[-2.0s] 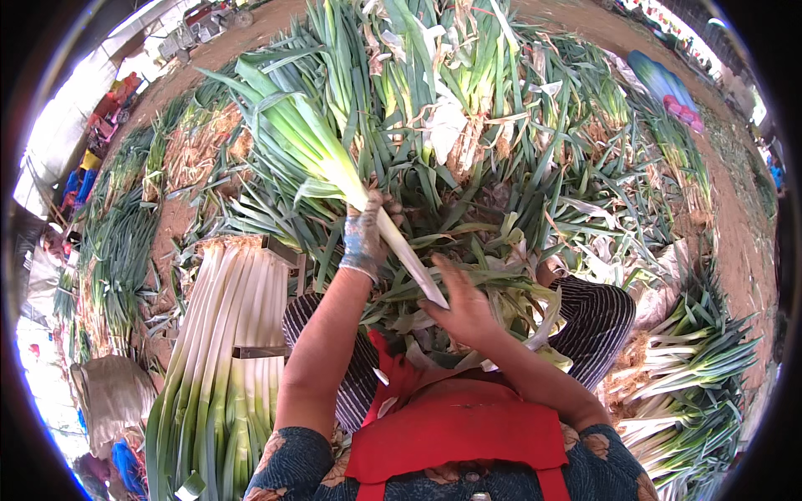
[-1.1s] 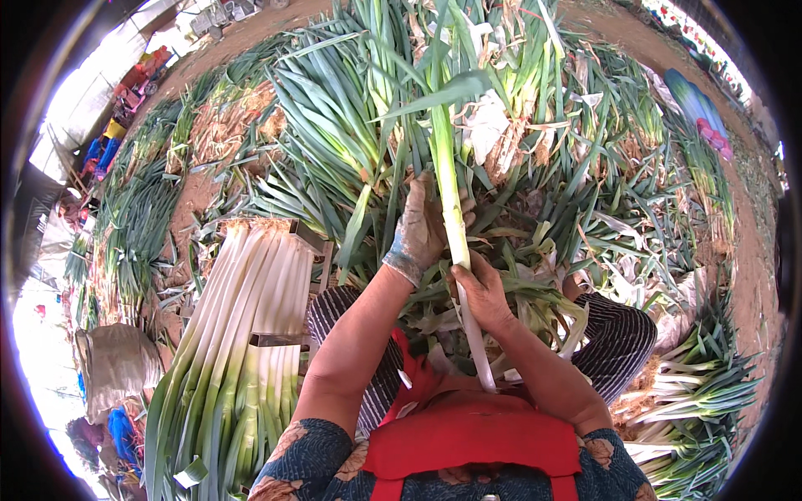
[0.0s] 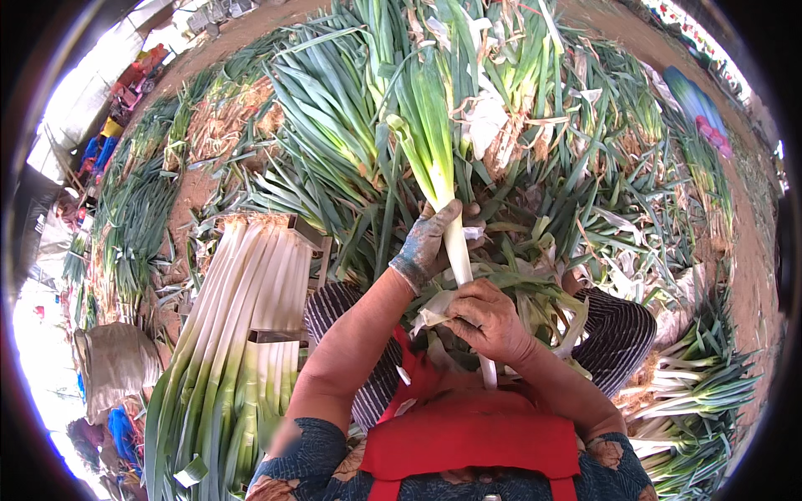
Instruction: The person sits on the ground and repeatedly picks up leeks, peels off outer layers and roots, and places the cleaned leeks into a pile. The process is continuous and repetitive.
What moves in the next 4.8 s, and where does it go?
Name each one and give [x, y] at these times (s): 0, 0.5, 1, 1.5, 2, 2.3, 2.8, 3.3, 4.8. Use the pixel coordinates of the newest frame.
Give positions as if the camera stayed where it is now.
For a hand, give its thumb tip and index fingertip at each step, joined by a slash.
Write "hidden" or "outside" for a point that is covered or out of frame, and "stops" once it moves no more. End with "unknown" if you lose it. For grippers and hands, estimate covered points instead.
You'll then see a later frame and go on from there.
leek with white stalk and green leaves: [449, 213] [358, 174] [370, 186] [300, 230] outside hidden hidden hidden hidden
left hand: [460, 207]/[458, 193] [366, 153]/[362, 153] [391, 177]/[384, 169] [373, 283]/[364, 258] outside outside [387, 297]/[392, 296] [343, 174]/[349, 167] [436, 250]/[446, 237]
right hand: [452, 314]/[458, 308] [502, 399]/[504, 389] [502, 325]/[515, 292] [420, 347]/[418, 328] [451, 264]/[445, 261] [489, 237]/[486, 231] [470, 312]/[474, 291] [390, 216]/[387, 193] [370, 250]/[375, 240]

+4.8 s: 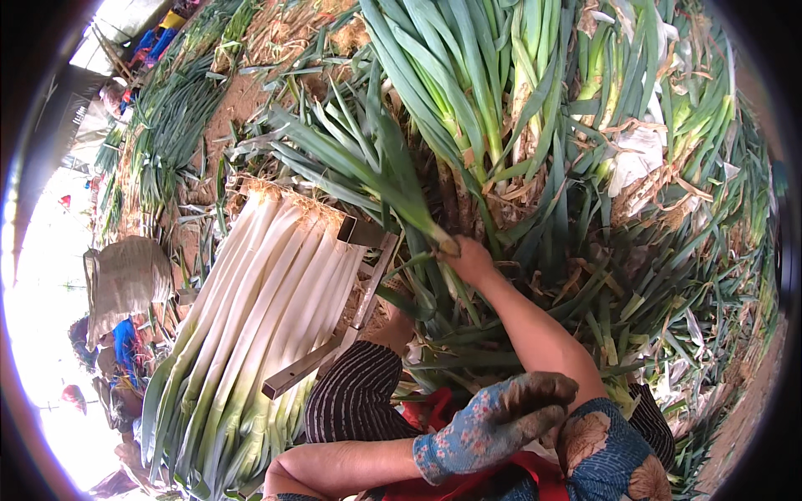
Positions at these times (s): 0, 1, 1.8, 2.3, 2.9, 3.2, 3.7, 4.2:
slender leek with green leaves: [432, 232] [566, 279] [577, 319] [588, 311] [558, 310] [453, 208] [502, 250] [604, 284]
left hand: [550, 415]/[568, 389] [560, 294]/[581, 294] [577, 328]/[585, 322] [581, 320]/[592, 308] [550, 254]/[550, 251] [438, 185]/[430, 179] [498, 219]/[469, 181] [600, 320]/[610, 308]
right hand: [444, 255]/[452, 240] [574, 341]/[575, 323] [685, 335]/[694, 327] [562, 353]/[596, 326] [505, 458]/[524, 457] [516, 473]/[519, 452] [521, 418]/[564, 381] [543, 396]/[568, 373]

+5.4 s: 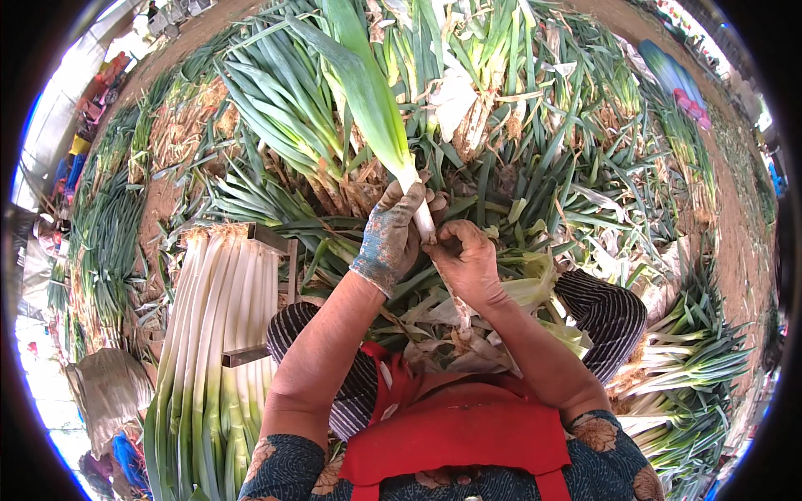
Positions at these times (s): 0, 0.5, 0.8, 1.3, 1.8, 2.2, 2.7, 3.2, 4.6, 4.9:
slender leek with green leaves: [409, 178] [408, 181] [411, 184] [391, 166] [277, 167] [495, 199] hidden hidden hidden hidden
thick leek with long green leaves: hidden hidden hidden hidden hidden hidden hidden hidden [350, 252] [388, 204]
left hand: [412, 185]/[422, 177] [417, 183]/[419, 173] [427, 190]/[421, 176] [395, 159]/[402, 148] [276, 137]/[290, 132] [478, 229]/[489, 206] [404, 186]/[409, 184] [315, 151]/[321, 146] [403, 266]/[419, 248] [422, 263]/[434, 244]
right hand: [431, 248]/[445, 236] [434, 245]/[447, 241] [442, 242]/[444, 232] [476, 233]/[471, 232] [508, 392]/[506, 385] [482, 307]/[497, 270] [631, 481]/[636, 482] [652, 416]/[660, 413] [364, 274]/[366, 253] [389, 239]/[392, 223]

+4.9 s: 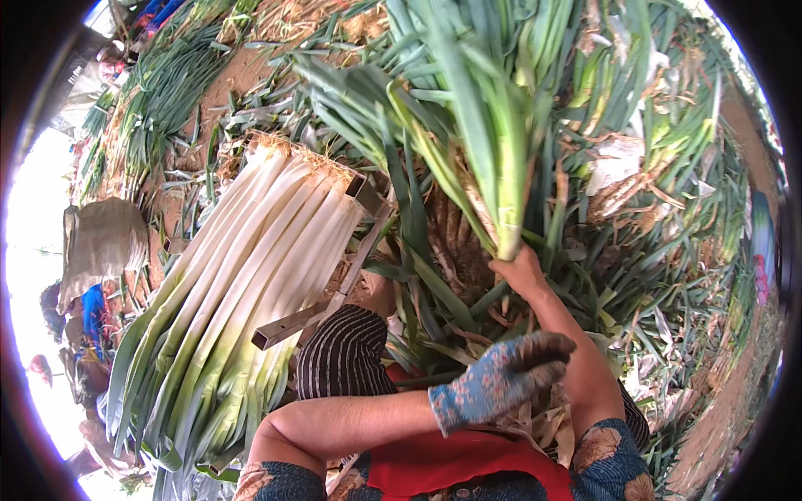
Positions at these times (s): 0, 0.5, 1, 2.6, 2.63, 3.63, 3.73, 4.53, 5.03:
thick leek with long green leaves: [509, 225] [692, 186] [585, 299] [588, 294] [584, 291] [595, 274] [594, 282] [563, 236] [586, 265]
thin leek with brownish stalk: [474, 207] [647, 190] hidden hidden hidden [712, 415] stops
long outer leek leaf: hidden hidden hidden hidden hidden [628, 284] [614, 298] [548, 389] [588, 336]
left hand: [556, 371]/[570, 350] [595, 307]/[599, 287] [597, 251]/[605, 254] [604, 219]/[622, 236] [603, 217]/[618, 221] [618, 298]/[622, 296] [612, 306]/[610, 309] [561, 195]/[553, 208] [602, 262]/[602, 281]
right hand: [492, 264]/[499, 245] [666, 193]/[670, 175] [552, 339]/[559, 317] [523, 376]/[529, 344] [524, 371]/[534, 341] [616, 309]/[608, 304] [605, 336]/[588, 329] [512, 495]/[511, 485] [523, 453]/[525, 442]

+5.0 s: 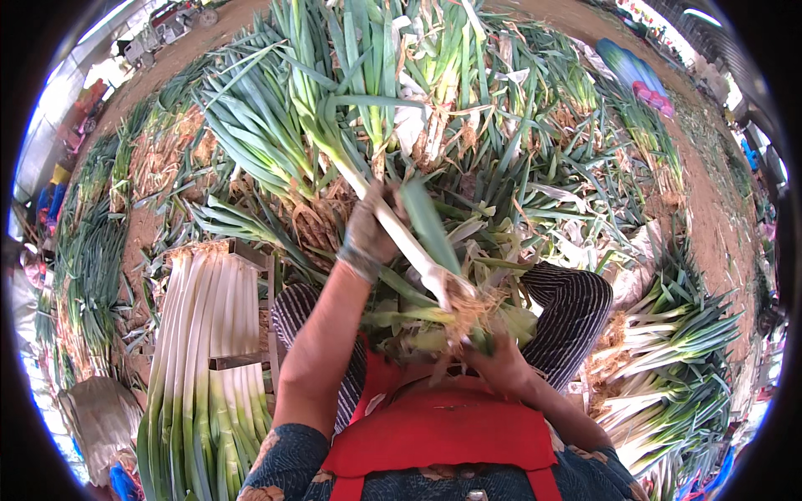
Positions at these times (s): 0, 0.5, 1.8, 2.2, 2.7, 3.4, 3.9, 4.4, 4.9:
thick leek with long green leaves: [360, 185] [312, 209] [351, 184] [375, 205] [255, 207] [232, 224] [272, 211] [210, 214] [242, 215]
long outer leek leaf: [432, 232] [413, 286] [489, 259] stops
left hand: [377, 176]/[392, 187] [332, 199]/[334, 208] [348, 177]/[368, 173] [371, 195]/[388, 191] [229, 188]/[255, 173] [223, 210]/[244, 201] [276, 192]/[280, 192] [214, 187]/[200, 191] [259, 206]/[246, 185]
right hand: [461, 352]/[464, 347] [439, 365]/[442, 361] [429, 343]/[427, 318] [419, 261]/[417, 263] [497, 249]/[498, 248] [366, 282]/[357, 243] [383, 298]/[382, 297] [455, 307]/[456, 275] [350, 316]/[347, 292]

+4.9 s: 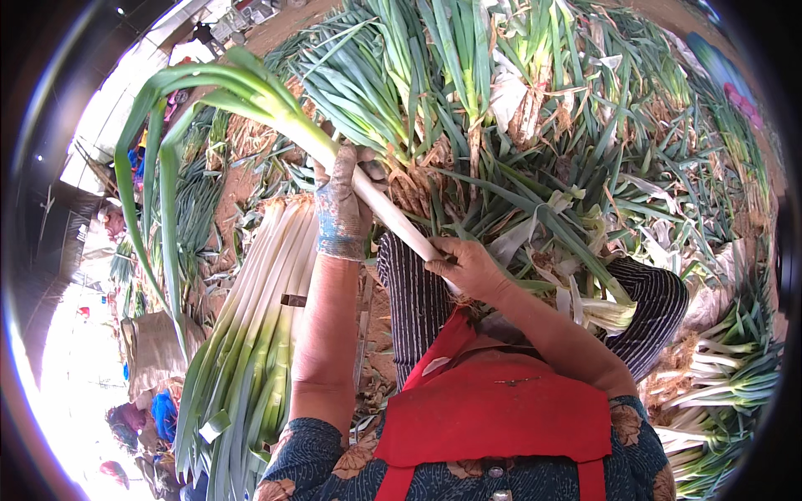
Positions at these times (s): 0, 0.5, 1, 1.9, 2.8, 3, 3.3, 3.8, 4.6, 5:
thick leek with long green leaves: [336, 160] [330, 170] [336, 166] [259, 213] hidden hidden hidden hidden hidden hidden
leek with dry brown skin: [370, 199] [370, 199] [370, 199] [370, 199] [370, 199] [370, 199] [370, 199] [370, 199] [368, 170] [373, 155]
left hand: [351, 150]/[341, 134] [357, 155]/[330, 148] [364, 151]/[326, 139] [249, 187]/[242, 189] outside [354, 418]/[360, 416] [383, 153]/[391, 155] [456, 240]/[454, 207] [428, 204]/[432, 191] [362, 159]/[364, 164]
right hand: [427, 269]/[428, 247] [422, 267]/[430, 261] [410, 291]/[407, 282] [437, 289]/[433, 281] [519, 199]/[518, 202] [507, 207]/[505, 207] [472, 209]/[470, 212] [428, 232]/[432, 227] [441, 227]/[447, 222] [475, 257]/[481, 237]

